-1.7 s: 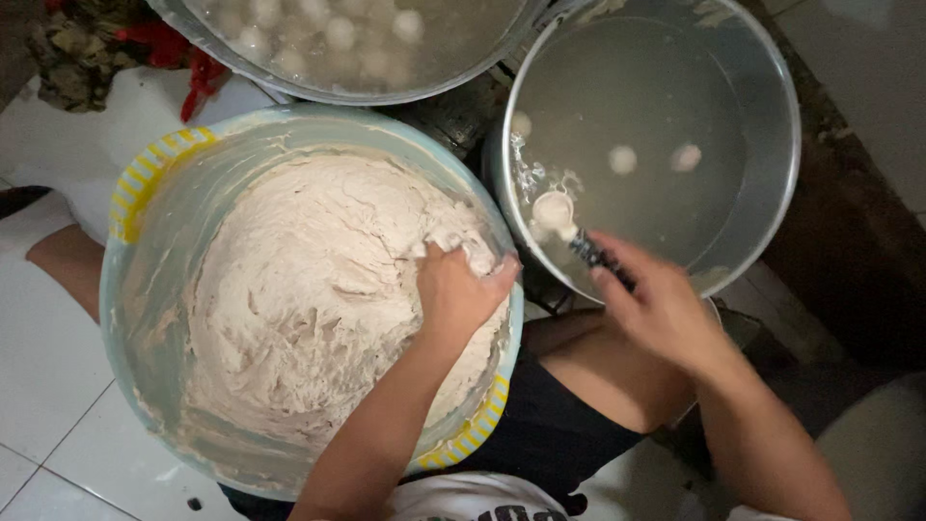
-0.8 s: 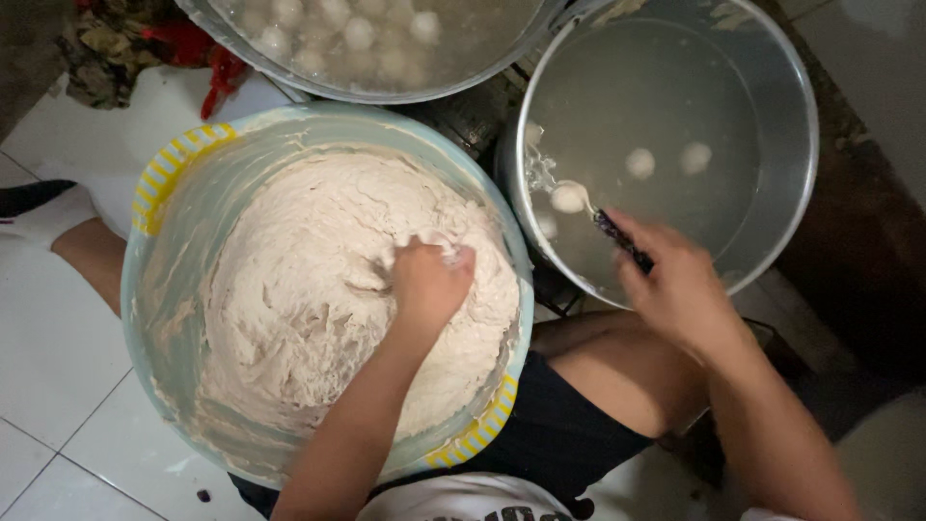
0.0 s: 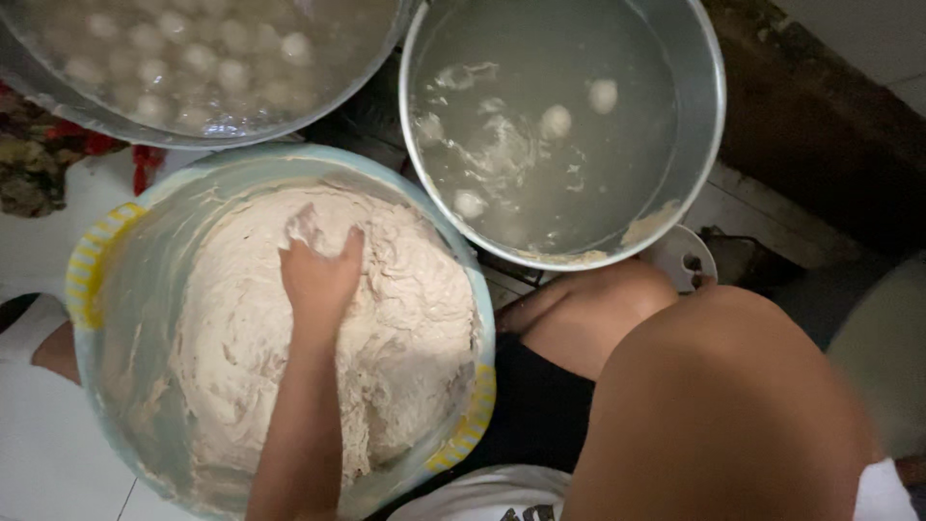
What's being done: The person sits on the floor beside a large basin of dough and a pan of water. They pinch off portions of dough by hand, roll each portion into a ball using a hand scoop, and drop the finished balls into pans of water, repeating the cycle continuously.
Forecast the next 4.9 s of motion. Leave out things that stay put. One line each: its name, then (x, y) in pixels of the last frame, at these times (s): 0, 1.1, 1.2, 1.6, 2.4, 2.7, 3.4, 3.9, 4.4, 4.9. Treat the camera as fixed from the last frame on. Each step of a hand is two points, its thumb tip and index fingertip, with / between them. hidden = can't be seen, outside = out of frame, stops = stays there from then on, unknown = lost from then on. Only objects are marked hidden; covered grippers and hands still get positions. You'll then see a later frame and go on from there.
white scoop with black handle: hidden (489, 281) (497, 285) (552, 192) (558, 184) (585, 130) (505, 164) (485, 275) (530, 184) (495, 276)
left hand: (357, 227)/(309, 202) (480, 267)/(463, 264) (480, 272)/(461, 265) (470, 252)/(453, 241) (348, 285)/(322, 308) (177, 335)/(152, 363) (436, 211)/(436, 248) (475, 258)/(460, 259) (465, 247)/(451, 244) (480, 263)/(462, 253)
right hand: (431, 446)/(312, 456) (525, 307)/(498, 263) (531, 309)/(505, 275) (583, 222)/(565, 182) (586, 220)/(575, 175) (604, 157)/(600, 124) (540, 195)/(522, 155) (519, 300)/(497, 262) (554, 212)/(541, 173) (530, 297)/(503, 268)

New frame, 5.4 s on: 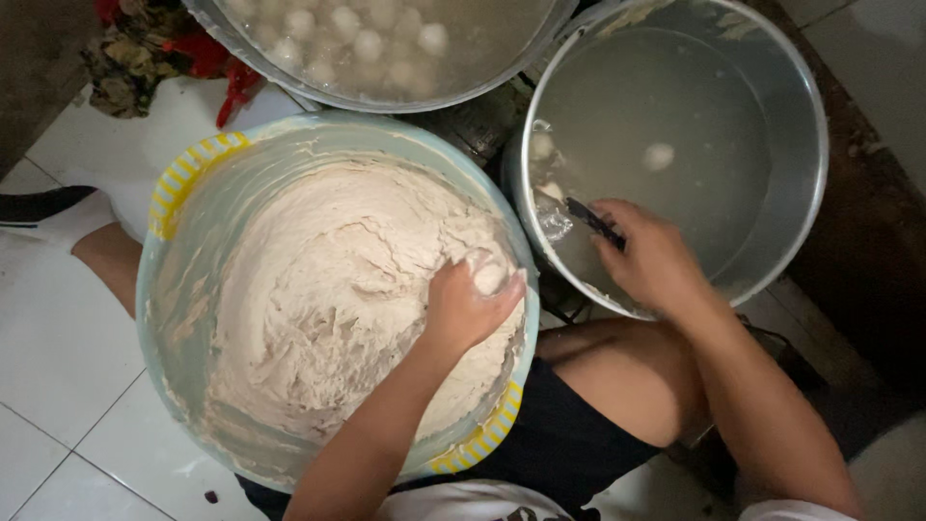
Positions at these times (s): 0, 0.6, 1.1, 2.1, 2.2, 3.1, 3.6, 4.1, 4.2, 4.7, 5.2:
white scoop with black handle: (577, 210) (545, 298) (614, 221) (589, 269) (555, 293) (618, 197) (555, 297) (610, 239) (625, 233) (557, 303) (605, 274)
left hand: (519, 279)/(500, 265) (528, 275)/(515, 272) (523, 259)/(507, 262) (524, 268)/(504, 264) (526, 277)/(507, 268) (527, 271)/(502, 254) (534, 285)/(519, 280) (534, 266)/(515, 265) (530, 262)/(513, 264) (531, 283)/(508, 267) (535, 274)/(511, 275)
right hand: (595, 239)/(594, 198) (569, 328)/(554, 287) (626, 251)/(629, 214) (609, 299)/(598, 253) (580, 327)/(565, 278) (620, 233)/(627, 190) (576, 330)/(568, 278) (631, 275)/(625, 232) (634, 264)/(637, 224) (584, 336)/(564, 293) (615, 305)/(610, 261)

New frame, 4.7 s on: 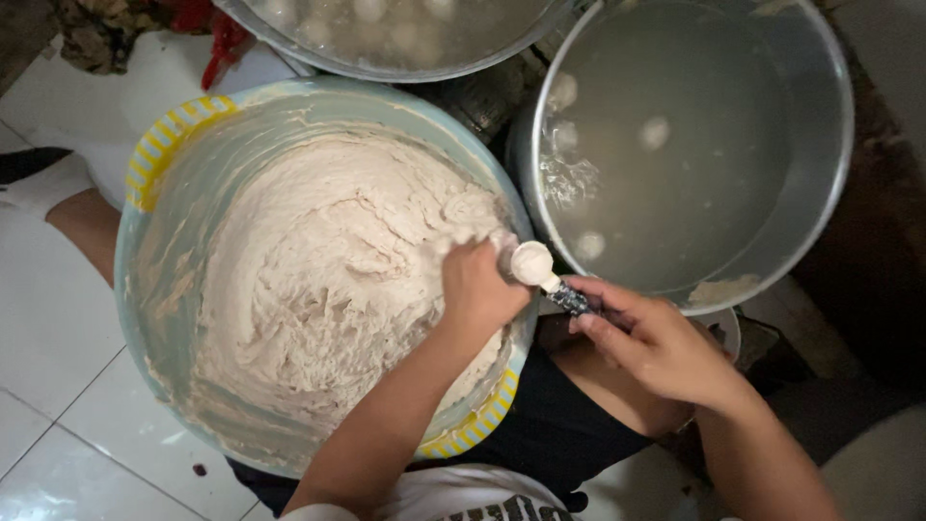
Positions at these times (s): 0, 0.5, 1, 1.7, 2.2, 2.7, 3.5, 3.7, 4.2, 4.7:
white scoop with black handle: (558, 291) (610, 263) (535, 316) (638, 216) (567, 282) (595, 259) (544, 298) (588, 244) (641, 187) (635, 223)
left hand: (531, 269)/(508, 251) (536, 260)/(512, 260) (449, 208)/(436, 243) (520, 243)/(493, 219) (539, 271)/(515, 265) (520, 259)/(495, 243) (533, 277)/(503, 268) (482, 300)/(433, 247) (494, 345)/(455, 303) (523, 238)/(507, 239)
right hand: (585, 326)/(566, 281) (619, 296)/(616, 250) (568, 340)/(545, 296) (663, 244)/(652, 207) (586, 313)/(585, 267) (616, 292)/(606, 252) (575, 328)/(553, 295) (612, 282)/(596, 248) (649, 228)/(662, 188) (646, 264)/(652, 236)

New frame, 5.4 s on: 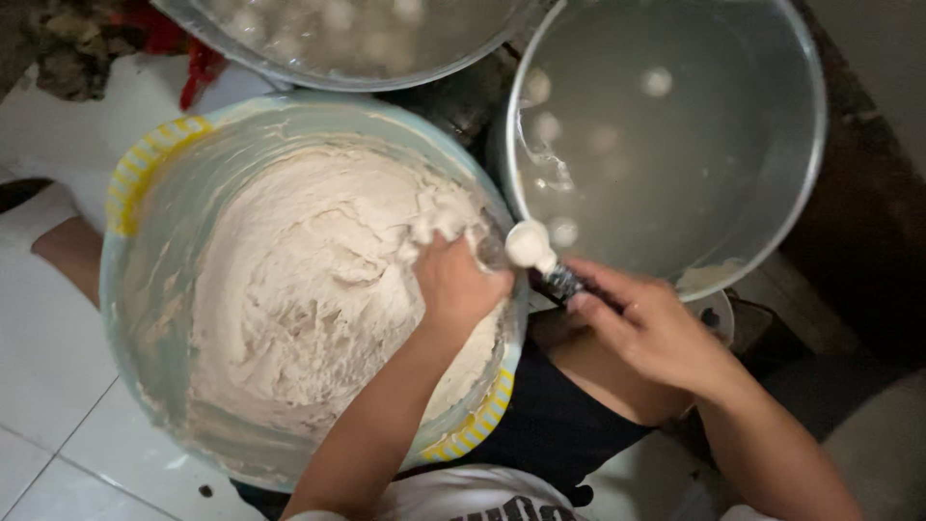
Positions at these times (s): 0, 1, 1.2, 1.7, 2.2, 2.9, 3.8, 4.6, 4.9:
white scoop with black handle: (553, 272) (596, 241) (623, 216) (545, 290) (588, 176) (628, 206) (614, 243) (599, 261) (616, 253)
left hand: (507, 263)/(487, 240) (528, 259)/(502, 251) (525, 251)/(505, 256) (527, 270)/(509, 264) (464, 401)/(425, 350) (511, 238)/(500, 236) (521, 252)/(503, 246) (527, 264)/(495, 258) (527, 253)/(502, 262)
right hand: (583, 304)/(566, 263) (606, 280)/(600, 223) (633, 250)/(637, 209) (570, 318)/(548, 283) (604, 209)/(601, 158) (639, 242)/(647, 215) (636, 283)/(629, 240) (618, 298)/(616, 248) (626, 285)/(625, 243)

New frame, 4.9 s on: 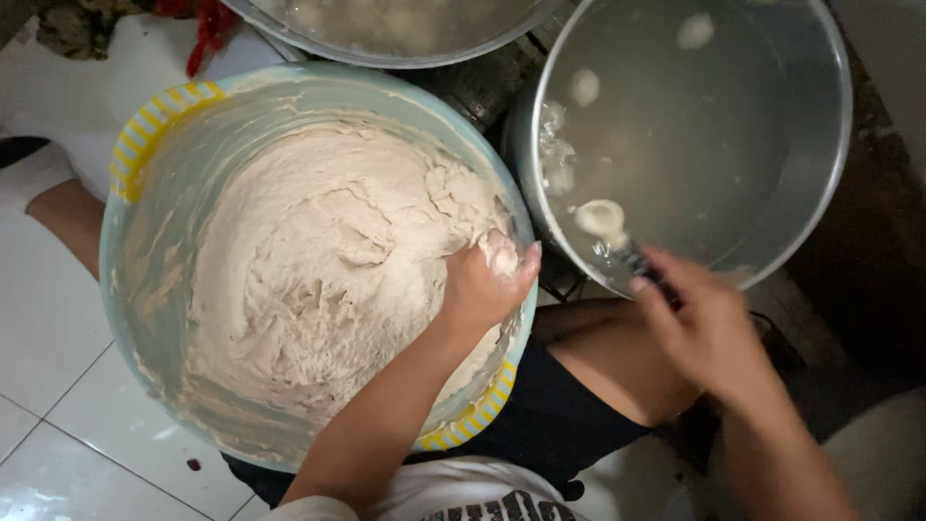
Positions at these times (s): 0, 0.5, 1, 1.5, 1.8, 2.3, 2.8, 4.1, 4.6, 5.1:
white scoop with black handle: (627, 252) (564, 283) (631, 193) (570, 277) (566, 280) (605, 261) (557, 275) (633, 218) (545, 280) (625, 220)
left hand: (536, 247)/(510, 254) (532, 260)/(494, 232) (545, 248)/(519, 234) (545, 256)/(526, 250) (533, 262)/(508, 241) (539, 250)/(515, 250) (503, 270)/(470, 243) (519, 230)/(507, 233) (520, 259)/(510, 247) (523, 237)/(501, 240)
right hand: (635, 285)/(636, 243) (591, 315)/(573, 281) (651, 226)/(654, 191) (588, 312)/(586, 268) (591, 309)/(574, 278) (616, 292)/(615, 245) (586, 301)/(565, 265) (642, 251)/(643, 220) (570, 313)/(552, 273) (638, 255)/(637, 213)

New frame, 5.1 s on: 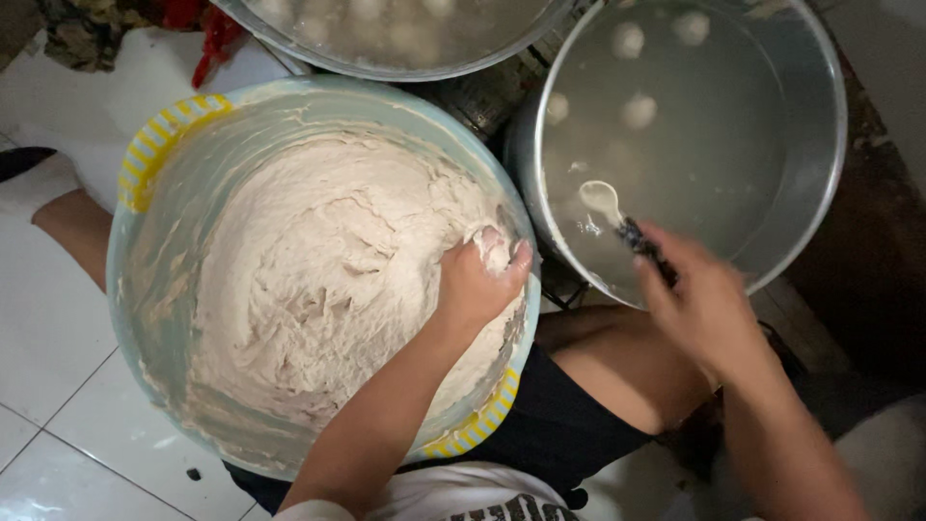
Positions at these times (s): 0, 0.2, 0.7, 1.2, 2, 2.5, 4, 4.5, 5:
white scoop with black handle: (627, 229) (567, 276) (609, 245) (565, 282) (625, 186) (555, 286) (644, 226) (555, 300) (628, 190)
left hand: (525, 245)/(503, 248) (540, 264)/(516, 259) (531, 254)/(508, 237) (542, 265)/(521, 259) (530, 247)/(515, 256) (533, 262)/(523, 256) (530, 257)/(516, 250) (539, 274)/(532, 264) (403, 130)/(337, 131)
right hand: (639, 263)/(638, 222) (591, 315)/(582, 266) (623, 278)/(621, 228) (590, 323)/(584, 271) (638, 223)/(643, 185) (578, 314)/(569, 271) (656, 258)/(662, 218) (573, 332)/(555, 288) (639, 220)/(640, 179)

